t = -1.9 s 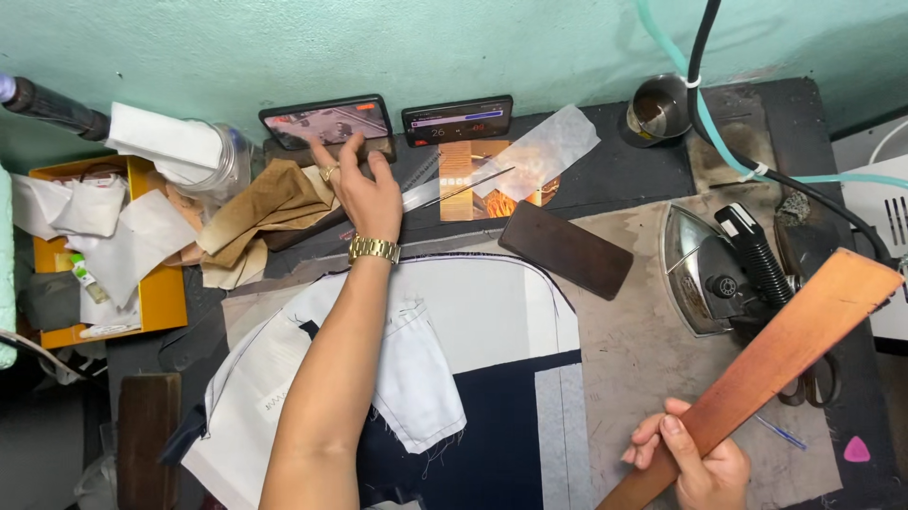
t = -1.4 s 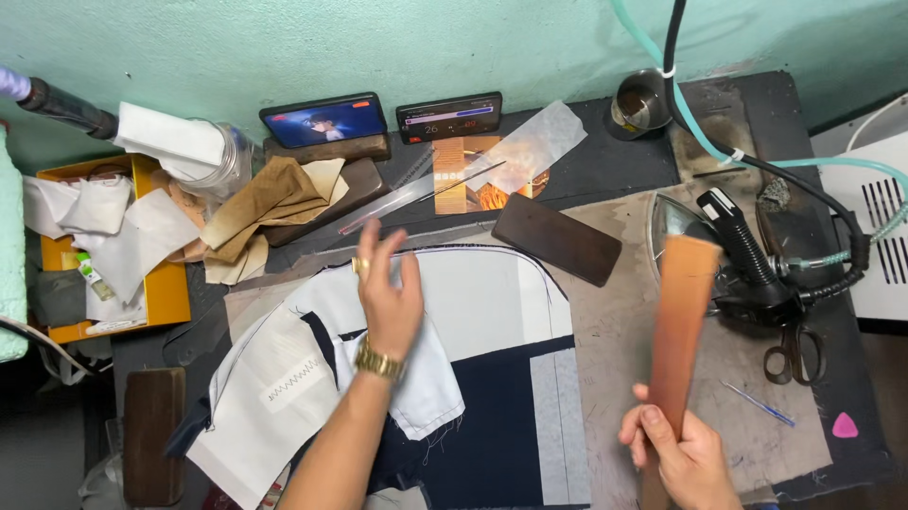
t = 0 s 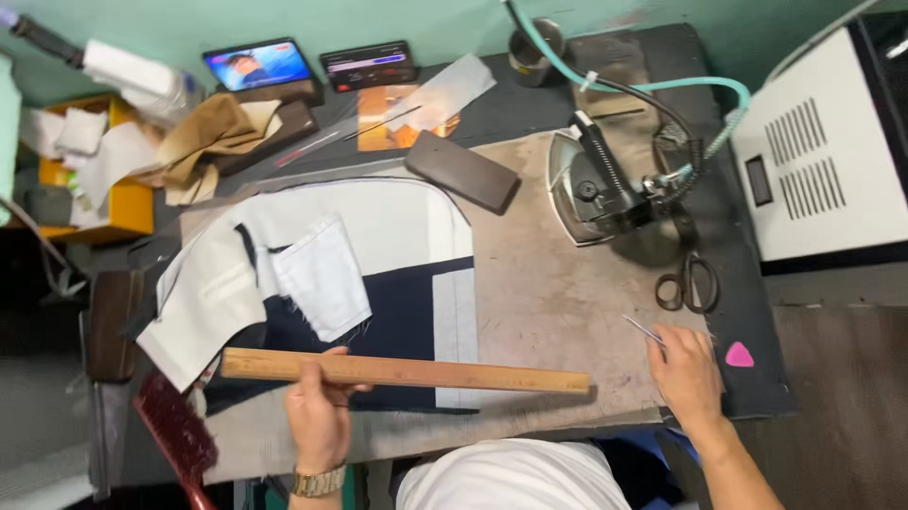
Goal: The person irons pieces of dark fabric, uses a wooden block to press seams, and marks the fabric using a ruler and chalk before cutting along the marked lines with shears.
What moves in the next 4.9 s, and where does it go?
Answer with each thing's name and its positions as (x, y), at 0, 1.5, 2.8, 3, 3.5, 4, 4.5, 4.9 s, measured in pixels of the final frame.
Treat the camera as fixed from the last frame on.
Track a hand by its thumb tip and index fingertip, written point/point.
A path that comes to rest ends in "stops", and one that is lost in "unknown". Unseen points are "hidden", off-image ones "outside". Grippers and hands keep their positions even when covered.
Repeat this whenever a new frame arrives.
wooden ruler: (406, 373) (193, 447) (152, 471) (155, 378) (286, 227) (284, 231) (315, 226) (318, 225)
pink triangular tailor's chalk: (738, 356) (585, 379) (524, 378) (556, 379) stops
blue ballpoint pen: (647, 331) (647, 331) (647, 331) (647, 331) (631, 323) (510, 298) (489, 283) (481, 274)
left hand: (310, 360)/(348, 354) (122, 457)/(135, 438) (18, 459)/(40, 399) (97, 334)/(90, 318) (310, 218)/(320, 197) (335, 229)/(338, 214) (356, 231)/(359, 218) (356, 233)/(359, 220)
right hand: (650, 343)/(654, 326) (577, 380)/(576, 374) (514, 384)/(517, 393) (552, 380)/(567, 386) (618, 354)/(647, 305) (488, 288)/(490, 281) (470, 261)/(469, 263) (461, 250)/(465, 250)

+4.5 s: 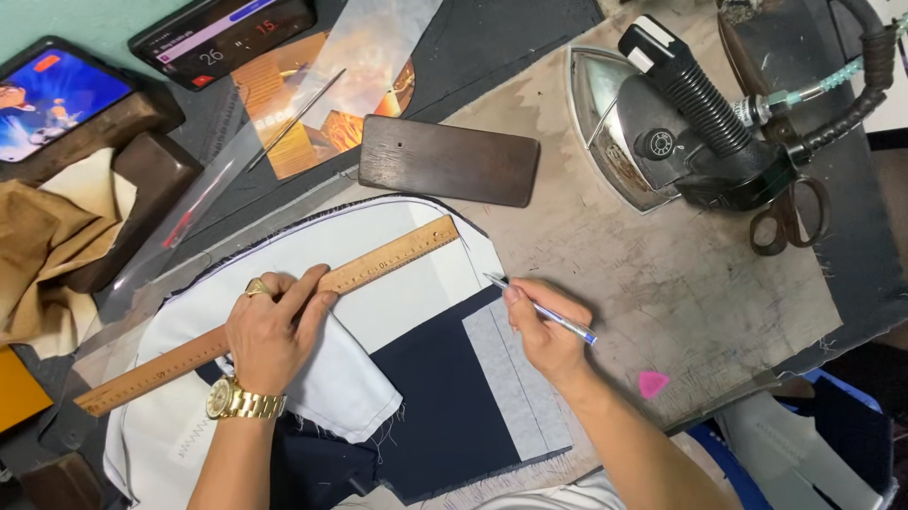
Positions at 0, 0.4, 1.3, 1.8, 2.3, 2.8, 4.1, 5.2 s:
wooden ruler: (270, 315) (273, 310) (271, 311) (270, 312) (235, 347) (354, 496) (361, 492) (360, 490)
blue ballpoint pen: (543, 310) (534, 306) (478, 292) (477, 291) (532, 310) (601, 500) (567, 491) (569, 488)
left hand: (329, 292)/(324, 271) (330, 294)/(325, 273) (330, 292)/(327, 272) (331, 293)/(326, 272) (317, 304)/(312, 284) (411, 467)/(407, 442) stops
right hand: (507, 288)/(505, 288) (492, 283)/(497, 281) (457, 271)/(453, 265) (459, 271)/(454, 266) (502, 281)/(497, 279) (565, 475)/(559, 470) (539, 455)/(536, 454) (538, 451)/(534, 451)

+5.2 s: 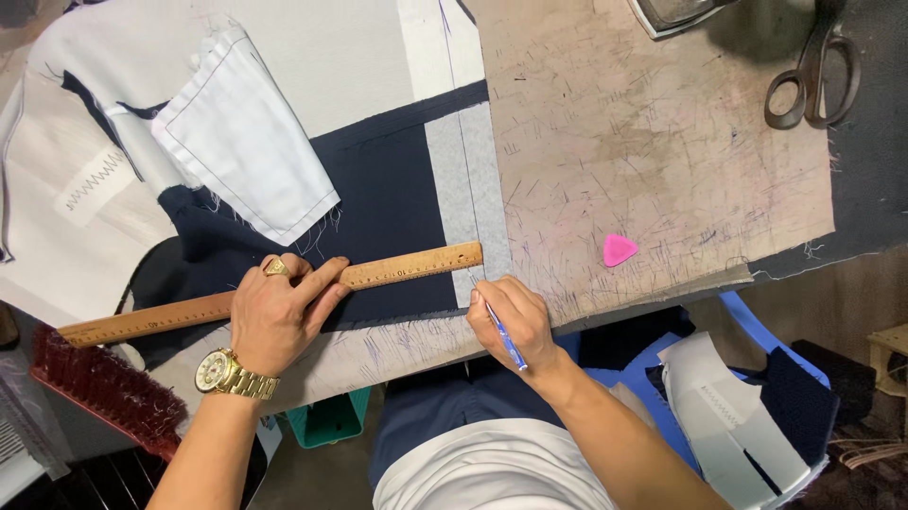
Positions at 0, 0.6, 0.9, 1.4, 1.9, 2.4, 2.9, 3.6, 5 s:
wooden ruler: (272, 296) (350, 207) (420, 199) (427, 175) (429, 165) (430, 167) (429, 162) (429, 163) (431, 174)
blue ballpoint pen: (501, 326) (538, 294) (521, 74) (535, 101) (514, 316) (515, 316) (515, 315) (514, 315) outside
left hand: (340, 285)/(343, 264) (344, 176)/(319, 111) (413, 148)/(394, 104) (440, 203)/(429, 126) (443, 201)/(430, 121) (446, 199)/(431, 120) (445, 197)/(431, 120) (445, 198)/(432, 121) (453, 239)/(422, 114)
right hand: (477, 291)/(473, 291) (519, 261)/(498, 264) (510, 51)/(504, 6) (496, 99)/(520, 73) (462, 330)/(500, 292) (465, 326)/(503, 291) (466, 325)/(502, 291) (464, 326)/(502, 290) outside

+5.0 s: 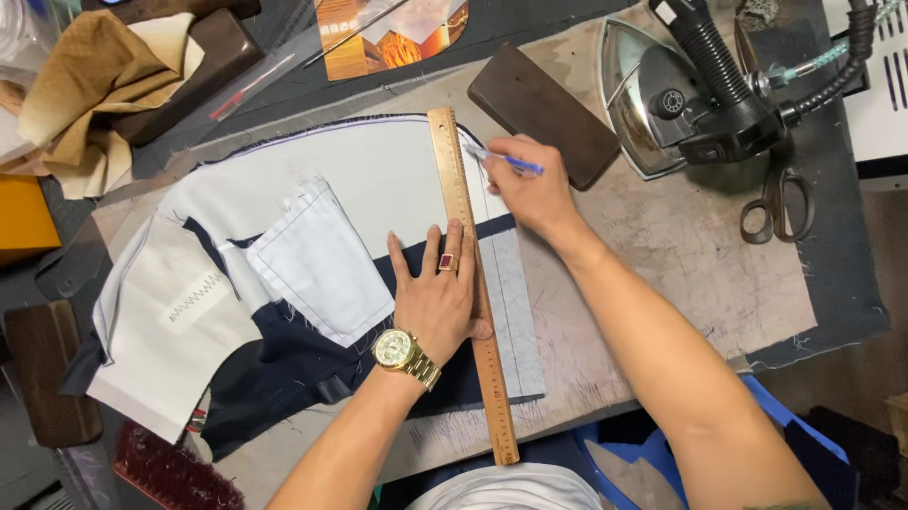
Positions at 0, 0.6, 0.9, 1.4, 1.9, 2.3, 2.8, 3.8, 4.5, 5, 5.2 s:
wooden ruler: (474, 283) (473, 282) (473, 284) (474, 278) (472, 275) (471, 275) (475, 308) (347, 381) (349, 381) (332, 376) (274, 273)
pink triangular tailor's chalk: (632, 344) (632, 344) (632, 344) (632, 344) (632, 344) (632, 344) (632, 344) (553, 351) (545, 346) (562, 348) (555, 292)
blue ballpoint pen: (504, 159) (506, 225) (487, 129) (519, 248) (538, 367) (522, 274) (688, 294) (657, 285) stops
left hand: (493, 338)/(466, 237) (492, 338)/(468, 239) (493, 339)/(467, 241) (494, 336)/(468, 238) (493, 333)/(468, 236) (492, 336)/(467, 236) (476, 277)/(438, 282) (391, 372)/(399, 350) (395, 373)/(403, 349) (374, 366)/(381, 343) (323, 261)/(327, 239)
right hand: (483, 160)/(480, 152) (484, 231)/(479, 223) (468, 122)/(460, 122) (501, 245)/(491, 237) (518, 372)/(511, 366) (497, 275)/(489, 270) (668, 297)/(696, 321) (551, 354)/(555, 340) (548, 350)/(549, 336) (563, 354)/(565, 339) (558, 299)/(563, 286)

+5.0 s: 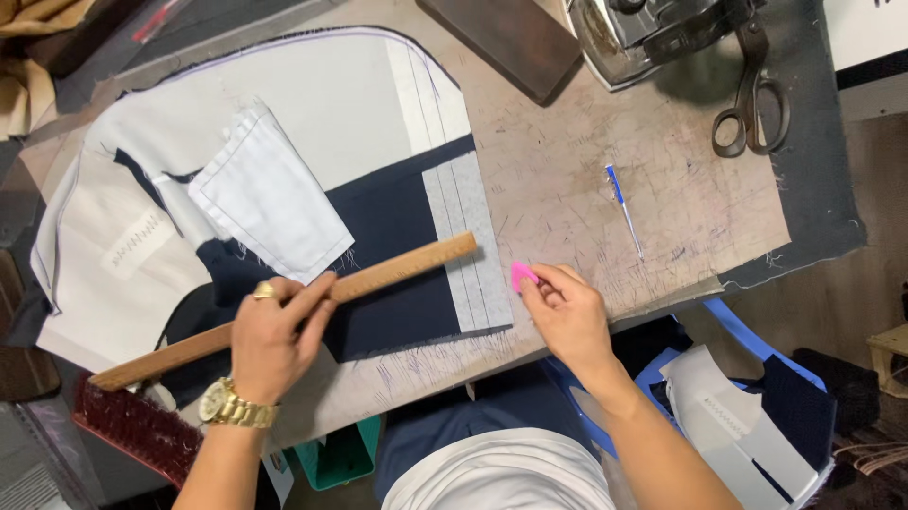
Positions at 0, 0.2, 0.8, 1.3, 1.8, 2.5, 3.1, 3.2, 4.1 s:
wooden ruler: (284, 313) (209, 202) (236, 123) (241, 117) (335, 134) (471, 233) (472, 242) (470, 239) (469, 230)
pink triangular tailor's chalk: (522, 275) (513, 216) (460, 92) (457, 82) (486, 36) (521, 382) (513, 397) (515, 393) (513, 386)
left hand: (330, 303)/(336, 280) (265, 194)/(267, 169) (295, 133)/(302, 111) (299, 133)/(307, 107) (349, 142)/(327, 93) (471, 252)/(463, 188) (475, 263)/(464, 194) (477, 262)/(464, 190) (476, 255)/(463, 184)
right hand: (525, 283)/(528, 269) (518, 225)/(523, 212) (466, 106)/(471, 98) (459, 95)/(464, 86) (490, 47)/(488, 50) (520, 384)/(509, 375) (507, 397)/(505, 394) (507, 391)/(501, 386) (503, 384)/(499, 379)

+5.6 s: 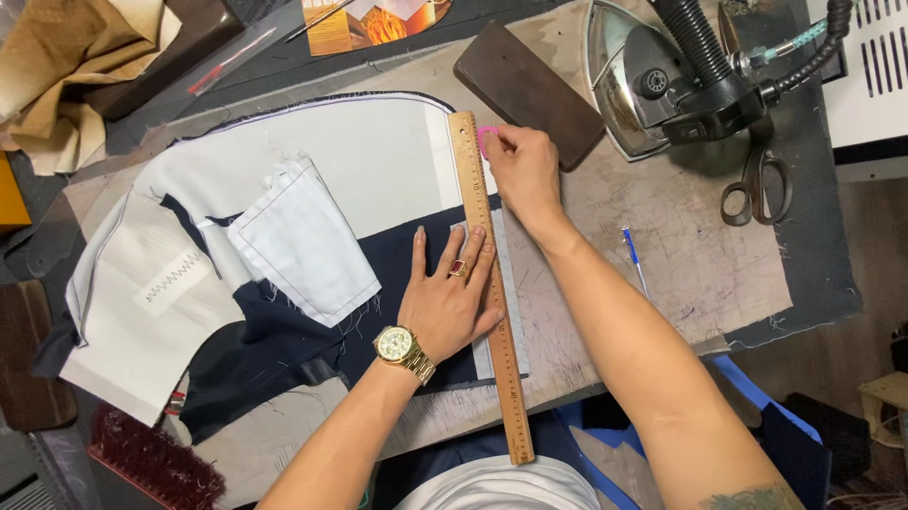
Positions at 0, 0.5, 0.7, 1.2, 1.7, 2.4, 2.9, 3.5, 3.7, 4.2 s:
wooden ruler: (491, 288) (490, 279) (489, 280) (455, 315) (88, 479) (59, 430) stops
pink triangular tailor's chalk: (485, 137) (514, 301) (533, 402) (696, 296) stops
large tailor's shears: (758, 164) (758, 164) (758, 164) (758, 164) (757, 146) (707, 298) (584, 301) (578, 287) (579, 306) (597, 471)
left hand: (502, 312)/(492, 246) (503, 311)/(493, 244) (504, 311)/(492, 243) (481, 395)/(451, 376) outside (216, 427)/(209, 410) (254, 387)/(228, 359) (435, 325)/(435, 286) (429, 330)/(431, 290) (468, 389)/(474, 382)
right hand: (490, 137)/(485, 146) (515, 305)/(510, 304) (533, 404)/(532, 401) (714, 273)/(733, 260) (738, 183)/(743, 164) (665, 343)/(671, 330) (565, 353)/(583, 328) (563, 335)/(584, 317) (557, 359)/(567, 338) outside

